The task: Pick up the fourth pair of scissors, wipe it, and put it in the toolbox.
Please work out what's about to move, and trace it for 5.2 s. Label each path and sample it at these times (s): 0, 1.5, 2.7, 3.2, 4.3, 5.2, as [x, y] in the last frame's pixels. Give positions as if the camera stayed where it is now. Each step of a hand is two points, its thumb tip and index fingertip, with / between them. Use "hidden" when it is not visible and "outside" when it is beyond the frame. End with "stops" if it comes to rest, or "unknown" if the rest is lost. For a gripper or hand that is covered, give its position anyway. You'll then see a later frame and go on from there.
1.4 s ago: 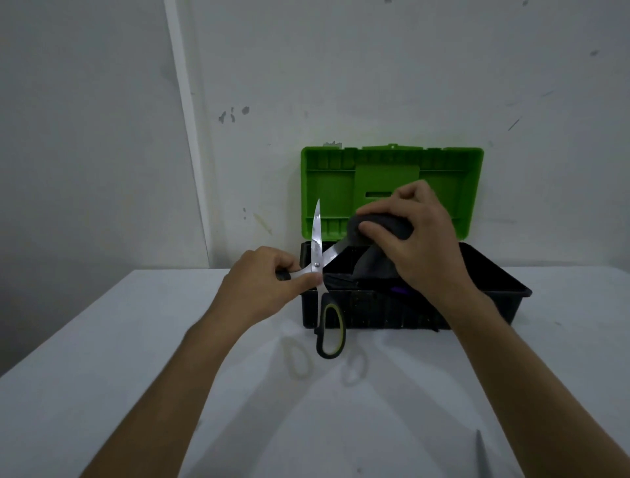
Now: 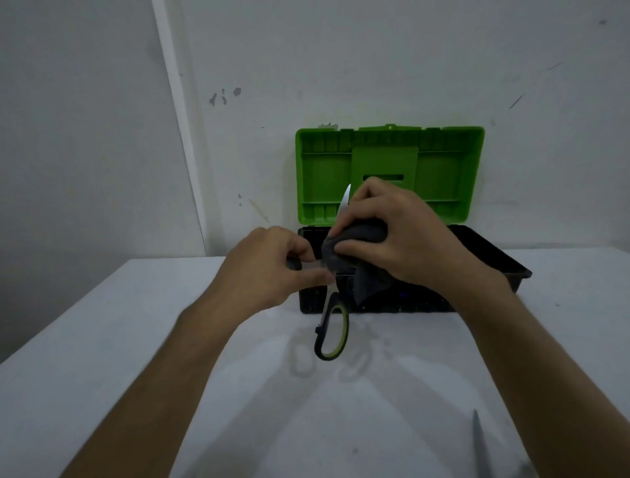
scissors with black and green handles: [330, 268] [306, 230] [309, 237] [302, 233] [311, 237] [298, 238]
dark gray and purple cloth: [359, 251] [400, 232] [390, 225] [369, 229] [364, 239] [342, 283]
left hand: [341, 273]/[310, 280] [297, 230]/[293, 247] [296, 251]/[301, 242] [289, 244]/[294, 237] [293, 258]/[310, 240] [281, 260]/[296, 235]
right hand: [331, 245]/[328, 234] [367, 207]/[364, 196] [374, 203]/[367, 192] [352, 209]/[344, 195] [347, 220]/[341, 208] [314, 266]/[299, 259]

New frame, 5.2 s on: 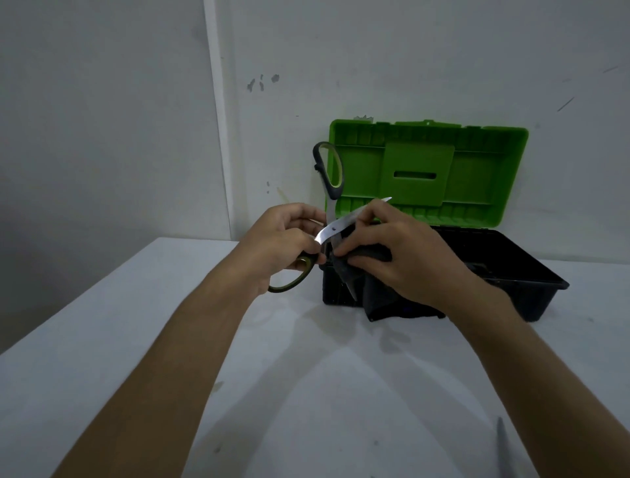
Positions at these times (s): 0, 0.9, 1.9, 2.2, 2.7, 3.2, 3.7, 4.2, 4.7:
scissors with black and green handles: [333, 229] [328, 227] [321, 224] [293, 200] [301, 209] [337, 223] [339, 233] [346, 234] [334, 215]
dark gray and purple cloth: [374, 278] [364, 278] [368, 284] [370, 292] [378, 265] [382, 252] [388, 241] [396, 249] [427, 299]
left hand: [313, 250]/[331, 226] [306, 243]/[324, 224] [296, 239]/[315, 221] [273, 220]/[285, 196] [284, 228]/[297, 209] [314, 241]/[328, 224] [319, 249]/[334, 235] [333, 255]/[348, 239] [316, 231]/[330, 206]
right hand: [346, 258]/[332, 250] [348, 255]/[342, 244] [350, 264]/[337, 254] [349, 275]/[335, 268] [366, 245]/[354, 232] [366, 232]/[359, 217] [378, 213]/[376, 196] [377, 216]/[375, 204] [380, 255]/[382, 248]

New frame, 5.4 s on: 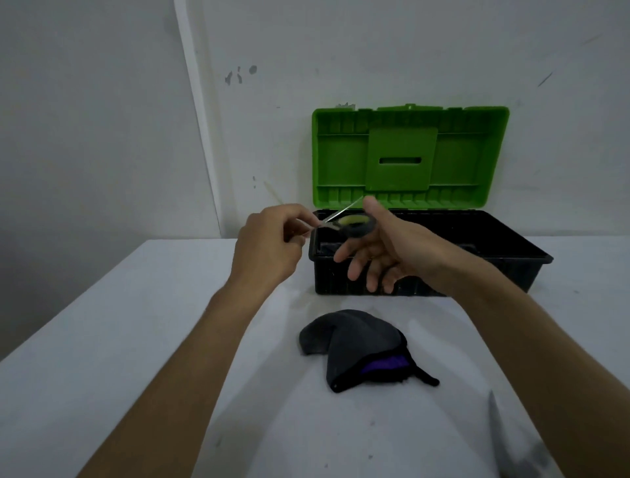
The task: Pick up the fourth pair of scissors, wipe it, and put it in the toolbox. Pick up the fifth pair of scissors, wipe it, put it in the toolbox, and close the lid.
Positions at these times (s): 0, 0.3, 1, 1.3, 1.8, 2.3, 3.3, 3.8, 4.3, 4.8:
scissors with black and green handles: [323, 223] [315, 212] [399, 184] [415, 244] [435, 241] hidden hidden hidden hidden hidden
scissors with black and green handles: [506, 465] [506, 465] [506, 465] [506, 465] [506, 465] [506, 465] [390, 293] [298, 282] [281, 234] [325, 200]
dark gray and purple cloth: [359, 347] [359, 347] [359, 347] [359, 347] [359, 347] [359, 347] [359, 347] [347, 345] [353, 237] [358, 204]
left hand: [302, 238]/[321, 226] [314, 230]/[302, 215] [378, 220]/[373, 230] [398, 240]/[391, 242] [415, 234]/[411, 235] [506, 395]/[476, 388] [360, 296]/[365, 302] [289, 279]/[295, 289] [288, 240]/[290, 261] [339, 211]/[329, 235]
right hand: [361, 201]/[339, 262] [338, 242]/[335, 261] [414, 216]/[428, 223] [442, 249]/[452, 245] [444, 225]/[449, 233] [482, 372]/[501, 382] [434, 293]/[429, 330] [316, 340]/[340, 315] [356, 226]/[341, 199] [342, 203]/[341, 180]

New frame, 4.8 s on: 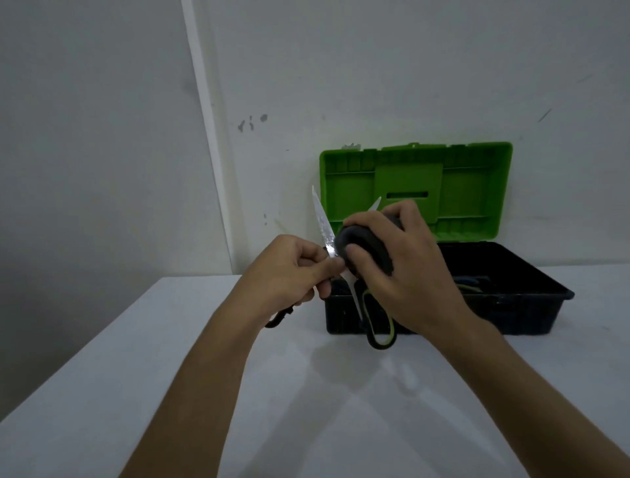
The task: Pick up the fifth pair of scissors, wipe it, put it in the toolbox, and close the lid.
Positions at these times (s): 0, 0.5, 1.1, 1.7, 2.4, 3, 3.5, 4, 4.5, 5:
scissors with black and green handles: [333, 250] [345, 276] [345, 266] [341, 267] [360, 287] [375, 307] [372, 311] [353, 283] [342, 275] [323, 259]
dark gray and purple cloth: [366, 248] [410, 237] [396, 253] [383, 259] [375, 264] [392, 271] [411, 264] [414, 255] [418, 248] [445, 227]
left hand: [347, 255]/[339, 278] [352, 281]/[338, 305] [353, 271]/[341, 302] [346, 274]/[329, 298] [372, 295]/[341, 313] [386, 317]/[349, 334] [384, 317]/[361, 344] [361, 289]/[349, 315] [349, 281]/[332, 307] [327, 259]/[316, 282]
right hand: [350, 247]/[348, 224] [394, 223]/[399, 208] [374, 244]/[377, 220] [363, 262]/[356, 236] [349, 260]/[356, 241] [365, 271]/[360, 252] [379, 265]/[373, 245] [389, 248]/[386, 223] [396, 243]/[394, 219] [425, 216]/[429, 194]

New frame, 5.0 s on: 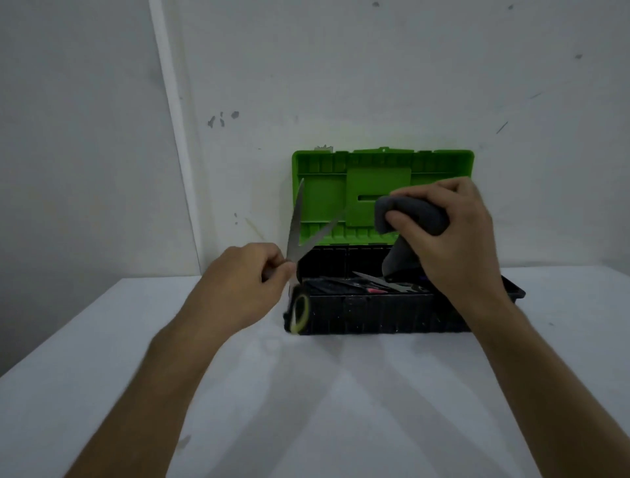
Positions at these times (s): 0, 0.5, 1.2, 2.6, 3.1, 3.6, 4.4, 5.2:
scissors with black and green handles: [292, 258] [303, 269] [308, 276] [291, 265] [286, 266] [293, 270] [273, 256] [288, 261]
dark gray and purple cloth: [408, 227] [374, 252] [351, 269] [329, 309] [323, 300] [327, 295] [338, 320] [333, 325]
left hand: [295, 258]/[283, 281] [297, 259]/[294, 273] [305, 271]/[305, 282] [280, 259]/[288, 264] [279, 257]/[285, 261] [285, 262]/[292, 269] [263, 253]/[269, 254] [277, 255]/[282, 261]
right hand: [390, 216]/[395, 195] [350, 247]/[347, 226] [336, 264]/[334, 244] [302, 306]/[290, 291] [305, 289]/[289, 275] [310, 285]/[293, 271] [307, 315]/[290, 300] [299, 320]/[285, 308]

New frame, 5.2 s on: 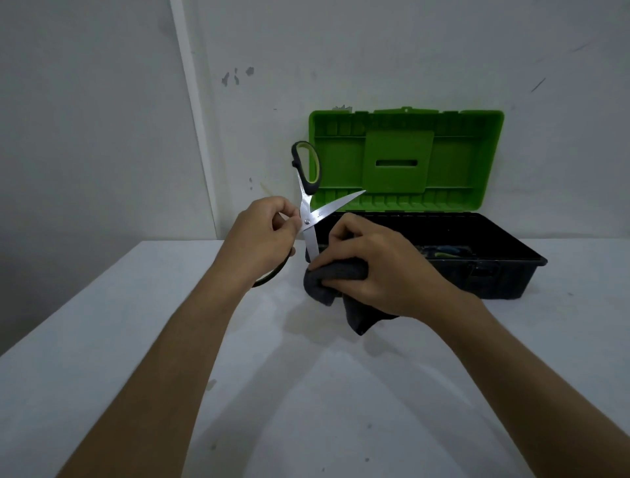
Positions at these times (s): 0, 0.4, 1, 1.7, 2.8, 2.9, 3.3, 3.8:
scissors with black and green handles: [307, 222] [296, 217] [291, 221] [174, 224] [267, 192] [286, 190] [386, 185] [413, 247]
dark gray and purple cloth: [349, 288] [377, 293] [354, 298] [265, 349] stops
left hand: [296, 216]/[301, 222] [285, 212]/[290, 220] [279, 216]/[287, 222] [172, 238]/[164, 228] [264, 200]/[270, 206] [280, 199]/[289, 207] [351, 221]/[348, 228] [397, 225]/[395, 228]
right hand: [319, 278]/[305, 266] [335, 288]/[323, 277] [320, 294]/[306, 281] [238, 263]/[237, 275] [284, 234]/[280, 238] [302, 230]/[298, 233] [409, 212]/[412, 213] [422, 255]/[421, 255]

